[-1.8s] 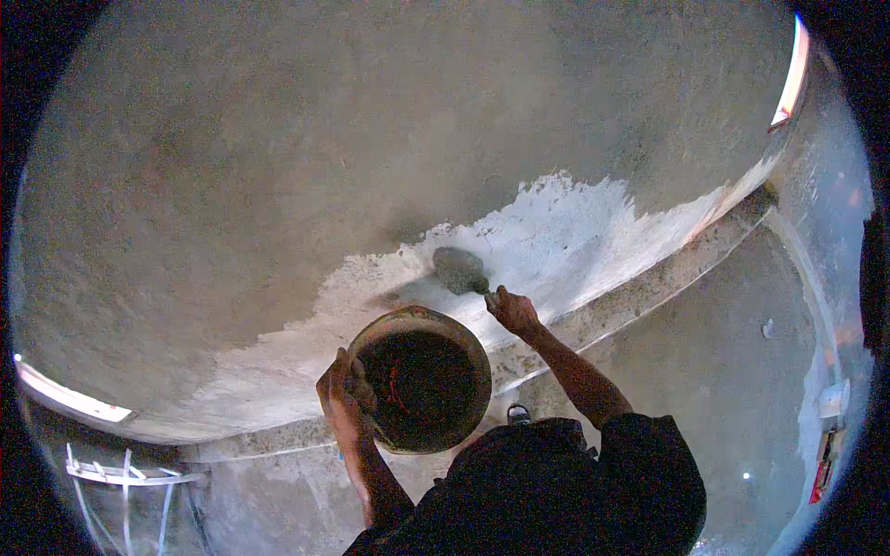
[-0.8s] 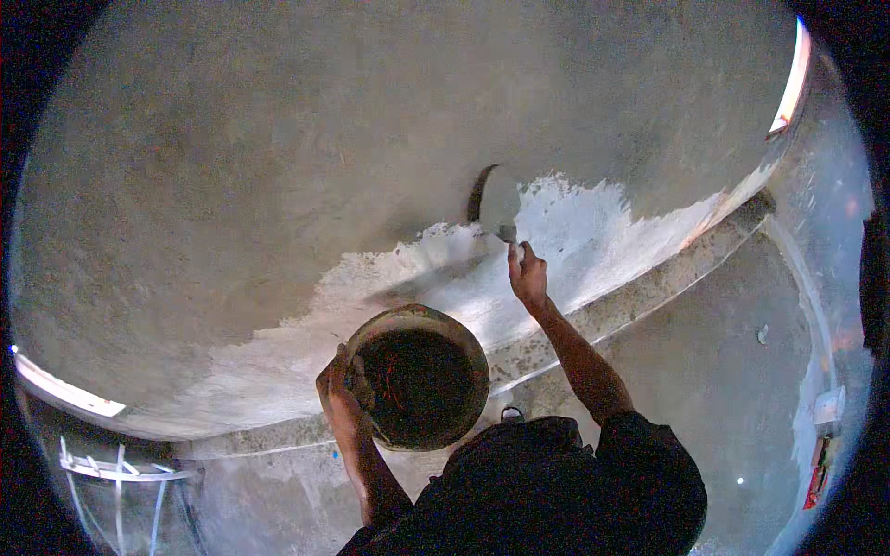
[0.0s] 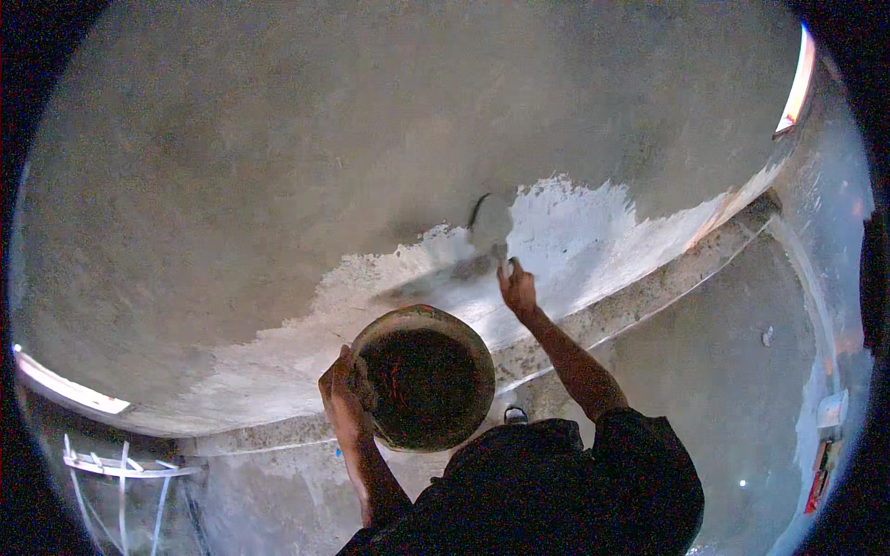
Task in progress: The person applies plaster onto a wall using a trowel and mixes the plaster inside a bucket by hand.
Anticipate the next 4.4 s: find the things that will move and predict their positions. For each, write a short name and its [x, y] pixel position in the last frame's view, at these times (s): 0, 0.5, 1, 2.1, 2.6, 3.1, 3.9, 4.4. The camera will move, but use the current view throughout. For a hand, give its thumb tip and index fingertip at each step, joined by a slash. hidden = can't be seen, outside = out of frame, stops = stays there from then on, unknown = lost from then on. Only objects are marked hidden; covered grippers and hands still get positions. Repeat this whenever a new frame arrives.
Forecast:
round plaster bucket: [421, 379] [420, 378] [423, 378] [432, 370] [432, 369] [431, 362] [433, 371] [438, 375]
pointed metal trowel: [494, 231] [508, 212] [470, 257] [471, 245] [515, 221] [529, 228] [530, 236] [525, 216]
left hand: [349, 352]/[365, 369] [355, 364]/[357, 355] [359, 363]/[364, 367] [368, 353]/[361, 360] [356, 346]/[368, 351] [365, 359]/[363, 370] [371, 359]/[366, 369] [351, 354]/[353, 376]
right hand: [499, 268]/[508, 260] [507, 252]/[514, 250] [489, 293]/[501, 290] [484, 286]/[496, 277] [514, 260]/[529, 252] [530, 272]/[542, 266] [524, 274]/[534, 276] [525, 261]/[535, 256]

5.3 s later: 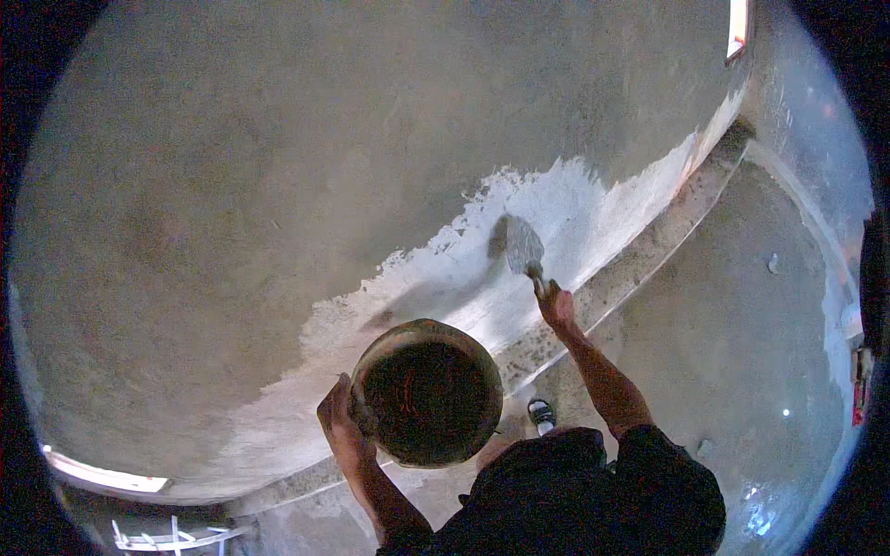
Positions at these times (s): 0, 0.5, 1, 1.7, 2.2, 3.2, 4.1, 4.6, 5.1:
round plaster bucket: [427, 393] [432, 394] [413, 415] [361, 476] [362, 485] [360, 445] [416, 375] [411, 386] [405, 385]
pointed metal trowel: [526, 250] [520, 258] [501, 257] [405, 413] [402, 416] [395, 421] [522, 240] [509, 231] [501, 234]
left hand: [350, 390]/[351, 398] [366, 400]/[352, 376] [347, 390]/[355, 406] [303, 437]/[319, 445] [288, 436]/[306, 444] [291, 407]/[306, 413] [341, 369]/[348, 371] [335, 381]/[334, 377] [328, 381]/[341, 392]
right hand: [534, 288]/[546, 284] [539, 290]/[549, 290] [549, 309]/[562, 288] [412, 398]/[414, 390] [409, 408]/[415, 403] [432, 413]/[455, 399] [538, 290]/[527, 300] [515, 276]/[509, 282] [508, 270]/[504, 280]

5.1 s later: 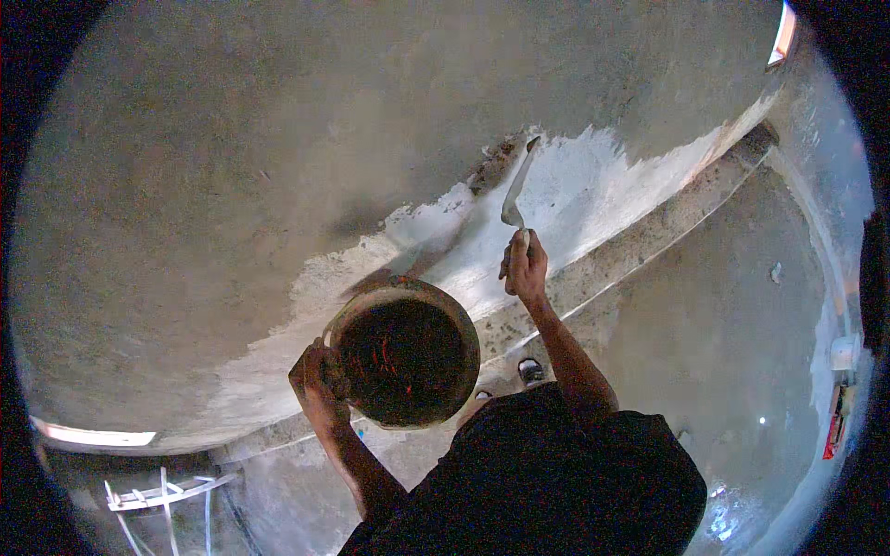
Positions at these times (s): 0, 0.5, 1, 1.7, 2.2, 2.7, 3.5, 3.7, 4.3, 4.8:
round plaster bucket: [402, 353] [401, 355] [404, 352] [409, 357] [407, 367] [406, 363] [411, 354] [411, 357] [410, 360] [422, 347]
pointed metal trowel: [517, 195] [486, 200] [486, 199] [498, 207] [455, 216] [506, 189] [487, 188] [456, 219] [515, 173] [524, 164]
left hand: [318, 345]/[333, 357] [317, 348]/[333, 359] [323, 348]/[332, 357] [339, 363]/[336, 359] [334, 368]/[333, 363] [342, 365]/[327, 353] [324, 346]/[339, 356] [327, 353]/[338, 360] [342, 352]/[341, 352] [341, 347]/[350, 352]
right hand: [521, 234]/[515, 244] [498, 242]/[504, 245] [495, 240]/[504, 237] [509, 245]/[519, 243] [484, 253]/[493, 247] [516, 230]/[521, 233] [499, 229]/[505, 230] [482, 255]/[487, 254] [521, 220]/[529, 217] [525, 212]/[537, 205]

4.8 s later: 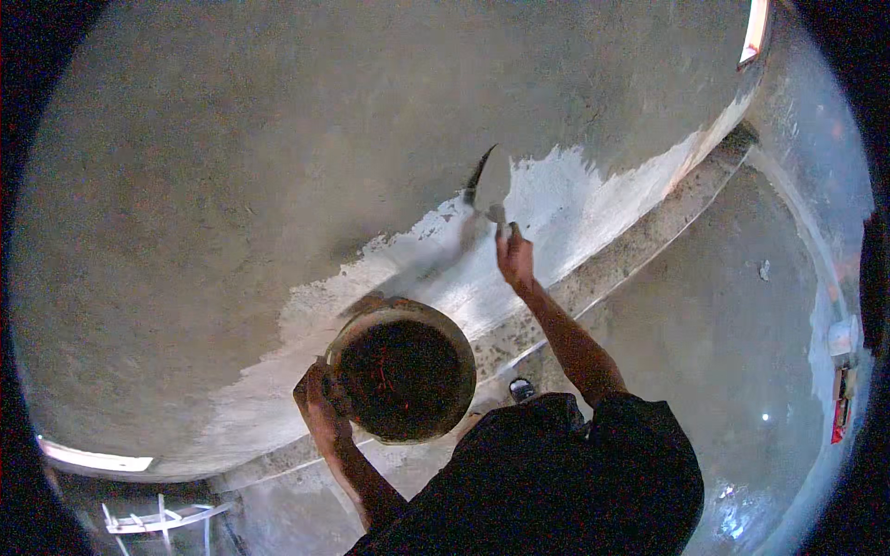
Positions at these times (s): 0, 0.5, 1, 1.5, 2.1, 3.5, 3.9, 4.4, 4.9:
pointed metal trowel: [494, 189] [484, 204] [436, 243] [493, 185] [492, 182] [460, 207] [486, 206] [510, 223] [440, 239]
left hand: [324, 372]/[332, 376] [326, 376]/[331, 387] [318, 376]/[324, 382] [316, 374]/[330, 380] [336, 384]/[329, 368] [341, 379]/[337, 368] [336, 375]/[335, 369] [325, 364]/[339, 373] [326, 364]/[340, 371]
right hand: [497, 236]/[508, 228] [493, 246]/[498, 247] [458, 276]/[468, 270] [498, 226]/[508, 224] [498, 226]/[505, 223] [473, 248]/[485, 234] [495, 248]/[502, 246] [514, 255]/[524, 257] [466, 269]/[473, 255]

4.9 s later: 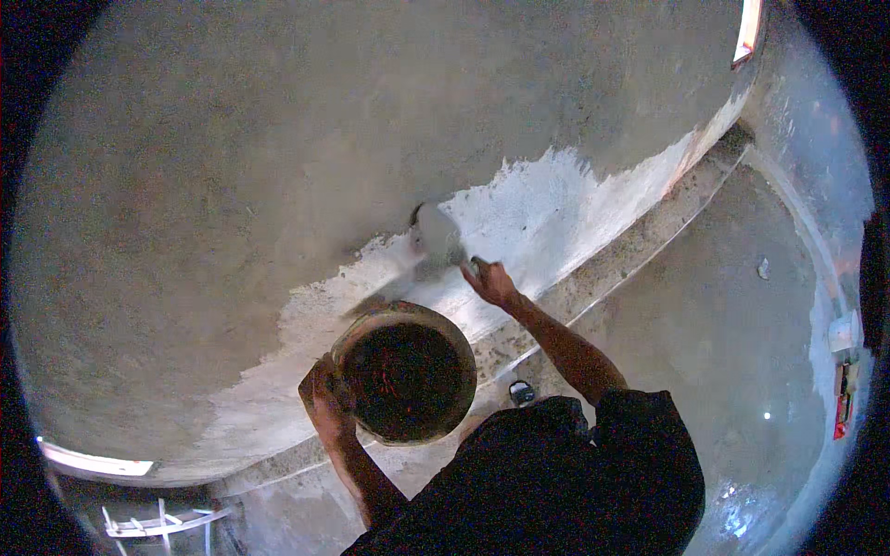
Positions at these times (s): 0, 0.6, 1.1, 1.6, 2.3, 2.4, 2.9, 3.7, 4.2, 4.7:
round plaster bucket: [403, 373] [408, 373] [405, 368] [412, 370] [408, 368] [409, 365] [380, 384] [331, 440] [334, 428] [361, 395]
pointed metal trowel: [442, 239] [506, 176] [520, 188] [515, 193] [534, 227] [527, 232] [440, 356] [401, 389] [382, 405] [431, 346]
left hand: [327, 360]/[342, 368] [339, 366]/[344, 363] [335, 360]/[340, 366] [337, 359]/[348, 361] [348, 359]/[343, 353] [350, 354]/[348, 356] [311, 353]/[328, 356] [273, 399]/[289, 403] [275, 391]/[293, 384] [279, 357]/[306, 373]
right hand: [468, 269]/[475, 255] [511, 217]/[520, 222] [523, 228]/[530, 236] [517, 233]/[526, 238] [546, 279]/[555, 265] [551, 282]/[562, 262] [488, 328]/[476, 306] [410, 388]/[400, 375] [405, 394]/[418, 377] [488, 373]/[490, 372]

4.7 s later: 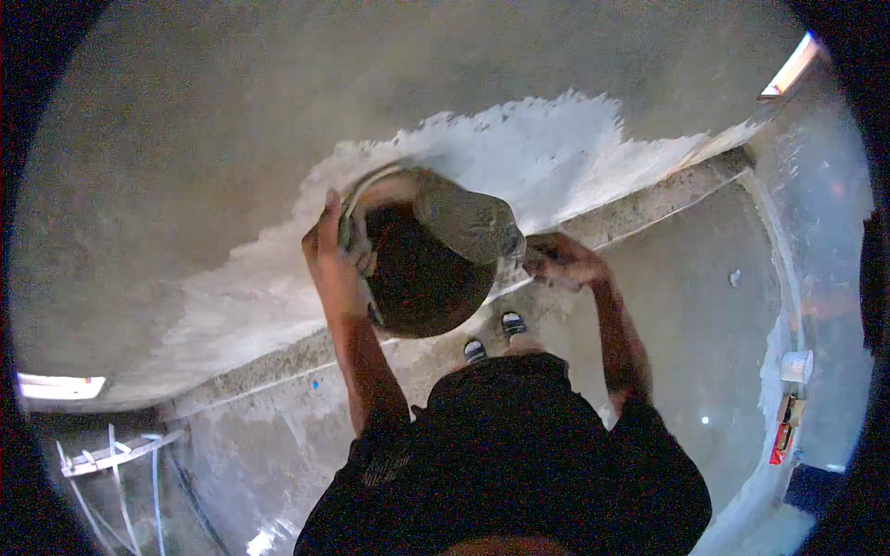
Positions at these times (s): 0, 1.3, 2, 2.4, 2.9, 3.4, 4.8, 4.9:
round plaster bucket: [424, 253] [434, 235] [418, 240] [419, 232] [420, 234] [412, 246] [397, 259] [395, 262]
pointed metal trowel: [476, 229] [516, 128] [499, 127] [554, 136] [515, 144] [482, 142] [504, 148] [533, 138]
left hand: [332, 196]/[359, 223] [302, 221]/[328, 244] [292, 228]/[313, 252] [294, 219]/[317, 247] [294, 220]/[313, 252] [293, 229]/[314, 253] [286, 249]/[303, 273] [283, 252]/[303, 275]
right hand: [533, 264]/[529, 266] [522, 170]/[528, 164] [519, 169]/[522, 161] [553, 168]/[548, 166] [524, 181]/[525, 176] [500, 182]/[505, 175] [507, 187]/[504, 187] [529, 172]/[520, 177]

